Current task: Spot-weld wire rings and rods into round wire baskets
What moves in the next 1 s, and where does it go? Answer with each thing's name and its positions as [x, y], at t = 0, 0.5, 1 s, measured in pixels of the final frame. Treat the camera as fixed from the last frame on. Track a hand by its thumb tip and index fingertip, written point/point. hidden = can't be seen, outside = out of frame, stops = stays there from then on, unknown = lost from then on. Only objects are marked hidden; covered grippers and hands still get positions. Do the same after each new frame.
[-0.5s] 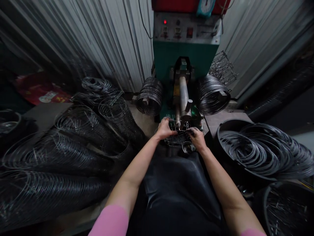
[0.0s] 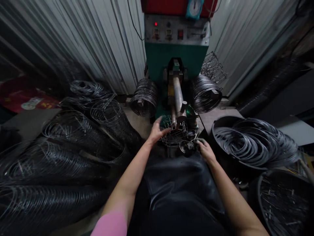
left hand: [169, 127]/[162, 116] [156, 131]/[151, 123] [211, 171]/[207, 159]
right hand: [196, 140]/[195, 140] [216, 160]/[213, 155] [214, 162]/[212, 158]

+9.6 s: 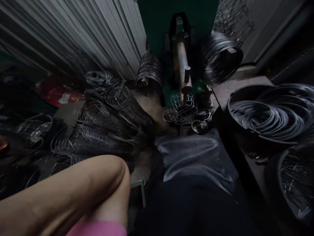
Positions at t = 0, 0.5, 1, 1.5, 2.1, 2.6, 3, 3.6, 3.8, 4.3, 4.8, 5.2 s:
round wire basket: [183, 110] [183, 110] [183, 110] [185, 124] [186, 127] [186, 126] [185, 123] [185, 117] [185, 117] [183, 116] [183, 109] [185, 115]

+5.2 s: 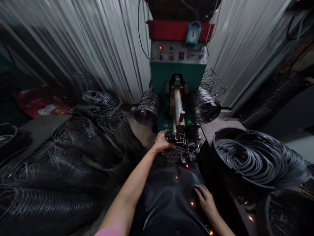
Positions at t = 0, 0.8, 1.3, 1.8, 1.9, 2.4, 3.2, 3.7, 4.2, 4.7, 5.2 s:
round wire basket: [175, 146] [170, 147] [176, 154] [176, 154] [176, 153] [173, 149] [173, 142] stops
left hand: [174, 146]/[168, 130] [167, 154]/[158, 139] [175, 164]/[173, 144] [174, 160]/[172, 140] [174, 159]/[172, 139] [175, 152]/[172, 135] [174, 141]/[168, 127] [172, 144]/[163, 128] [146, 164]/[144, 164] [149, 164]/[146, 166] [152, 164]/[150, 165]
right hand: [196, 188]/[193, 186] [191, 176]/[190, 171] [181, 160]/[179, 157] [179, 160]/[174, 157] [179, 159]/[174, 158] [179, 151]/[174, 151] [191, 168]/[186, 165] [246, 206]/[243, 198] outside outside/[299, 224] [261, 224]/[266, 212]

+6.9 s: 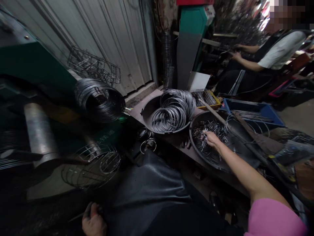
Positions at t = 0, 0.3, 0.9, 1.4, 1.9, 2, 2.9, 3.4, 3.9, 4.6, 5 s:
round wire basket: [93, 167] [93, 167] [93, 167] [93, 167] [93, 167] [93, 167] [94, 167] [95, 175] [92, 180] [98, 181] [95, 177]
handful of short wire rods: hidden [200, 141] [202, 144] [201, 143] [198, 136] [189, 138] [142, 161] [146, 164] [143, 167] [105, 176] [105, 175]
left hand: [95, 203]/[93, 203] [96, 203]/[93, 203] [96, 203]/[92, 203] [97, 203]/[92, 202] [97, 202]/[92, 201] [99, 199]/[95, 198] [88, 180]/[70, 176] [92, 189]/[77, 182] [101, 190]/[65, 184] [105, 186]/[82, 170] [99, 184]/[78, 167]

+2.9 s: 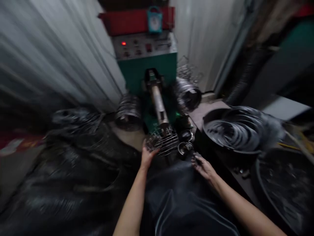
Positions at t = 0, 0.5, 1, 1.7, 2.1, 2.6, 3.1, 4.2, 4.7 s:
round wire basket: [163, 141] [163, 147] [167, 149] [168, 152] [166, 148] [164, 146] [165, 145] [162, 136] [162, 135]
handful of short wire rods: [195, 159] [199, 164] [198, 165] [174, 153] [172, 152] [171, 149] [171, 145] [191, 158] [196, 174]
left hand: [159, 148]/[148, 139] [159, 155]/[150, 145] [167, 160]/[154, 142] [170, 159]/[162, 139] [166, 155]/[160, 136] [165, 153]/[160, 133] [167, 148]/[159, 131] [164, 138]/[157, 123] [161, 142]/[152, 124]
right hand: [194, 157]/[194, 155] [199, 158]/[198, 158] [194, 166]/[192, 164] [172, 154]/[168, 154] [172, 153]/[167, 153] [169, 150]/[166, 151] [172, 146]/[166, 146] [189, 155]/[190, 154] [192, 172]/[192, 171]

